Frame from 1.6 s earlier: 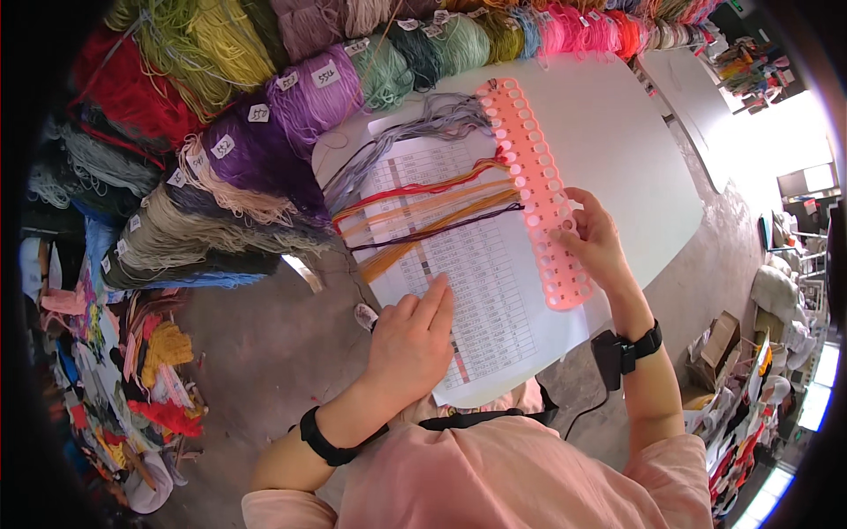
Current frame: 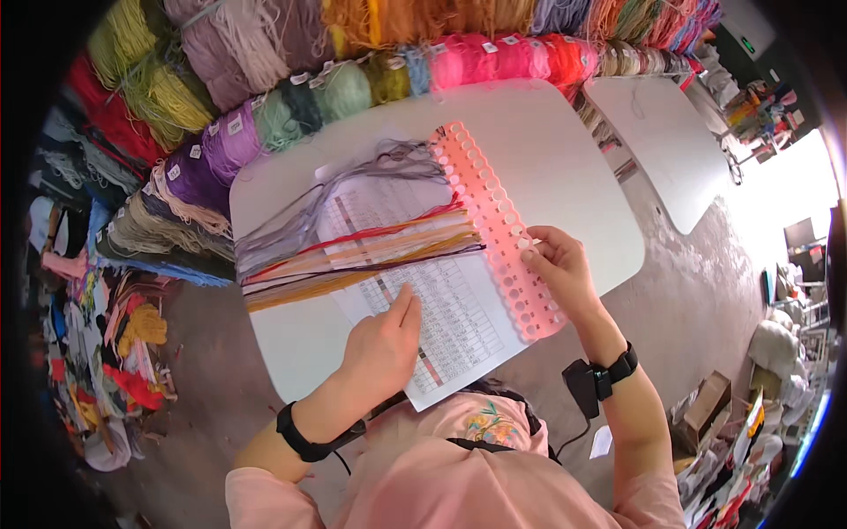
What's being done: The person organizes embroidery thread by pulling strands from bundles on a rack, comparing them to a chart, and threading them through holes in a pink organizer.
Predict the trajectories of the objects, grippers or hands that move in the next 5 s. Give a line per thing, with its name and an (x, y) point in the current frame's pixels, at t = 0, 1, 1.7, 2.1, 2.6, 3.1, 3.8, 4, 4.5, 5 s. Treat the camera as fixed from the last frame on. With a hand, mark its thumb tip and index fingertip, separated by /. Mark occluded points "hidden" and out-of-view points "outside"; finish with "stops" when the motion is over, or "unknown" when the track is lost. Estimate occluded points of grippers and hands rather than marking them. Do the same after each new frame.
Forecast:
pink thread organizer: (498, 231) (515, 183) stops
left hand: (403, 341)/(409, 298) (465, 325)/(439, 304) (441, 327)/(414, 313) (429, 340)/(400, 321) (453, 326)/(430, 312) (589, 94)/(590, 82) (599, 94)/(591, 84) (623, 167)/(619, 155) (504, 357)/(495, 356) (534, 301)/(515, 283)
right hand: (523, 253)/(519, 237) (556, 216)/(542, 200) (648, 122)/(641, 123) (649, 127)/(644, 125) (612, 107)/(606, 102) (586, 79)/(580, 77) (582, 73)/(579, 75) (579, 71)/(575, 72) (578, 65)/(575, 66) (580, 63)/(578, 65)

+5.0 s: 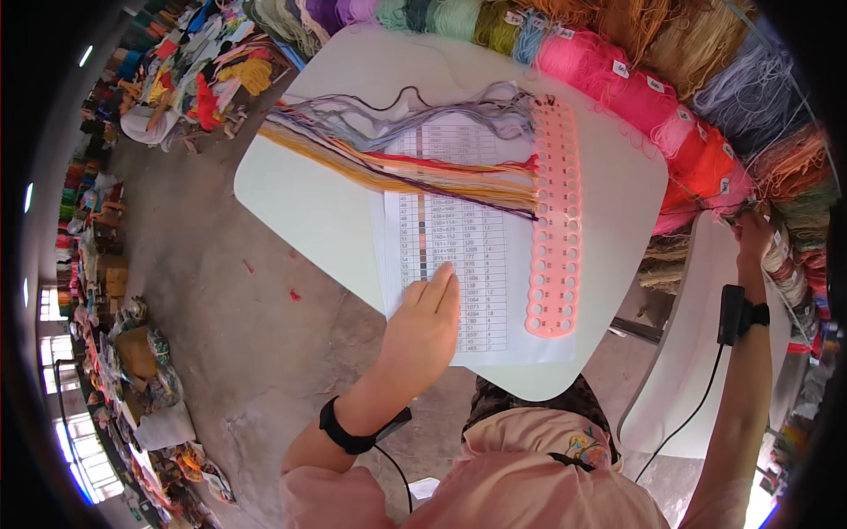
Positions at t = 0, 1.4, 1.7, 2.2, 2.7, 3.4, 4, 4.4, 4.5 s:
left hand: (450, 313)/(452, 281) (456, 307)/(459, 254) (455, 306)/(459, 254) (451, 296)/(446, 246) (673, 364)/(667, 347) (741, 211)/(738, 213) stops

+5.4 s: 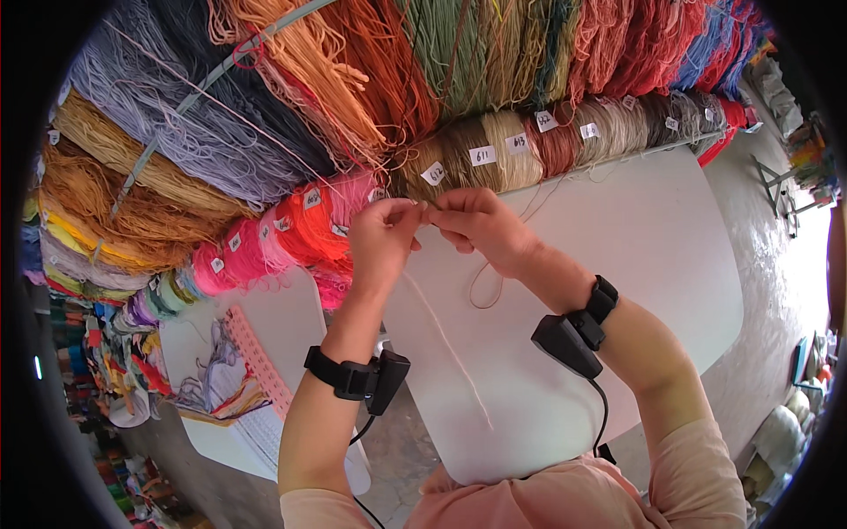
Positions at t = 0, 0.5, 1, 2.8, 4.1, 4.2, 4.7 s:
pink thread organizer: (259, 364) (259, 364) (259, 364) (259, 364) (262, 397) (263, 394) (271, 397)
olive-brown thread strands: (425, 208) (403, 221) (309, 326) (226, 349) (323, 381) (327, 379) (322, 385)
left hand: (417, 206)/(416, 210) (396, 208)/(408, 209) (275, 459)/(270, 448) (243, 475)/(246, 467) (292, 418)/(299, 415) (293, 415)/(300, 414) (267, 421)/(274, 422)
right hand: (435, 213)/(434, 228) (435, 260)/(419, 244) (393, 202)/(378, 205) unknown

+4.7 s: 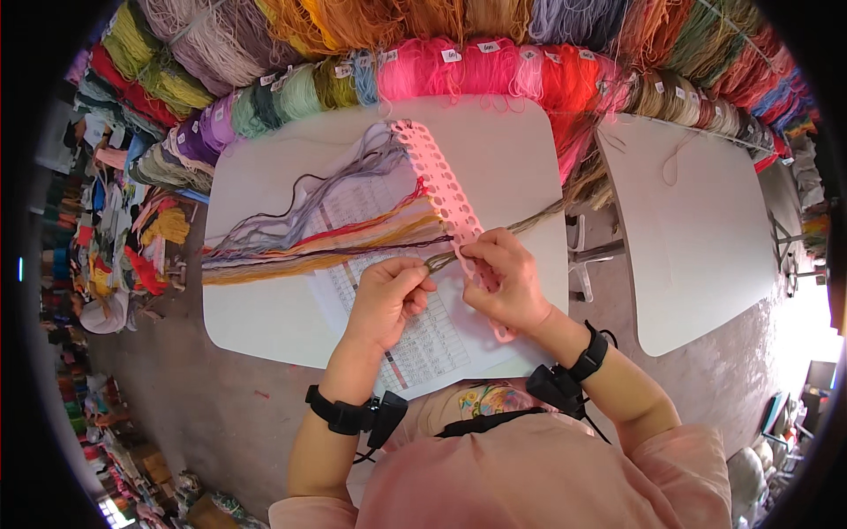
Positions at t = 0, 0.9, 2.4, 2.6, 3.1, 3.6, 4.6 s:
olive-brown thread strands: (510, 230) (446, 272) (313, 280) (313, 280) hidden hidden hidden
left hand: (421, 267)/(428, 271) (369, 309)/(375, 322) (378, 334)/(373, 304) (394, 345)/(378, 312) (703, 413)/(704, 404) (770, 326)/(769, 321) (756, 133)/(752, 130)
right hand: (473, 283)/(470, 253) (466, 287)/(460, 260) (522, 349)/(514, 323) (611, 400)/(613, 386) (702, 430)/(702, 425) (710, 412)/(708, 411) (765, 132)/(763, 133)

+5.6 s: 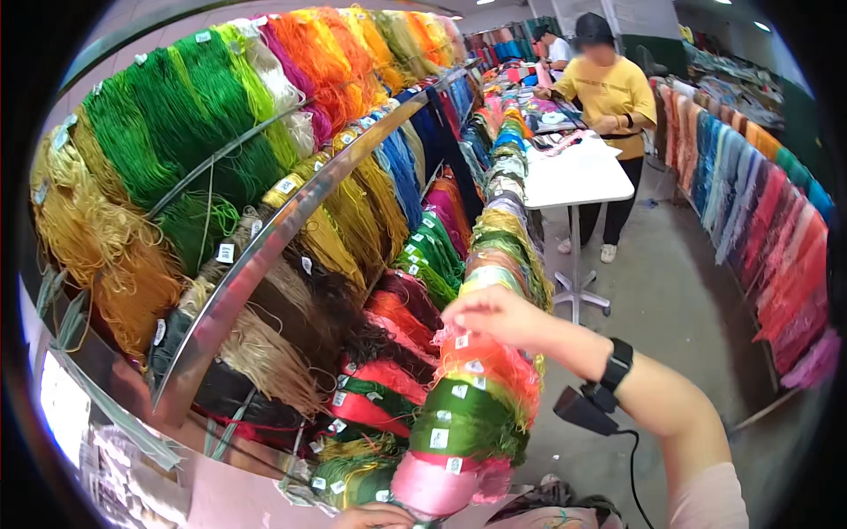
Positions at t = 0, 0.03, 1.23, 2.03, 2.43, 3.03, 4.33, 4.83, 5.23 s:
golden-brown thread strands: hidden hidden hidden hidden hidden (389, 171) (391, 182) (373, 181) (378, 173)
left hand: (403, 528)/(409, 523) (406, 527)/(413, 521) (385, 199)/(382, 181) (375, 201)/(370, 183) (370, 208)/(366, 193) (385, 172)/(383, 174) (374, 165)/(374, 168) stops
right hand: (460, 328)/(446, 326) (457, 311)/(443, 308) (390, 178)/(376, 173) (392, 176)/(387, 176) (376, 178)/(371, 179) (394, 163)/(390, 168) (394, 179)/(391, 186) (371, 179)/(370, 181) (383, 173)/(381, 177)

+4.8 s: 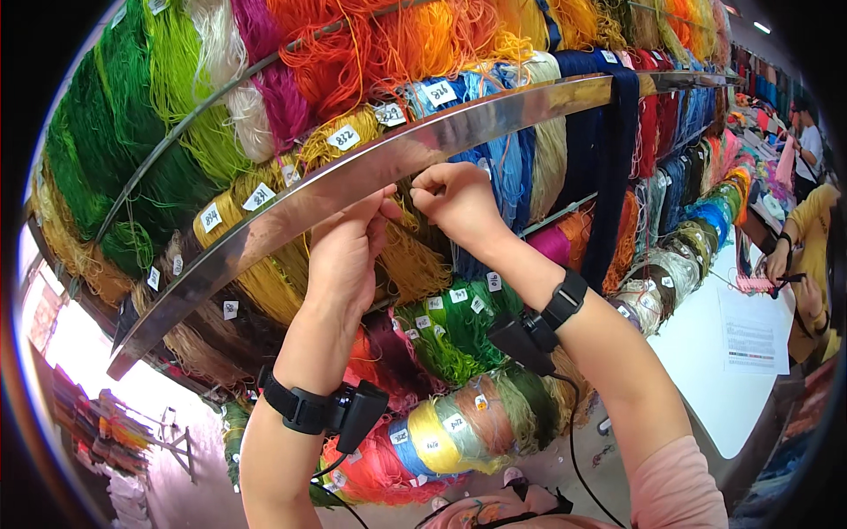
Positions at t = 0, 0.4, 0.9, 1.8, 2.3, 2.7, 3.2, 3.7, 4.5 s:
golden-brown thread strands: (404, 205) (412, 199) (405, 202) (412, 201) (313, 311) (221, 481) outside (151, 420) (217, 301)
left hand: (375, 190)/(387, 189) (384, 191)/(397, 192) (385, 193)/(399, 193) (390, 191)/(402, 187) (276, 410)/(286, 418) outside outside (201, 487)/(206, 489) (257, 352)/(259, 356)
right hand: (418, 190)/(420, 188) (435, 194)/(430, 197) (416, 195)/(418, 195) (426, 205)/(422, 208) (428, 165)/(413, 161) (281, 482)/(265, 473) outside (121, 390)/(121, 396) (166, 266)/(166, 271)

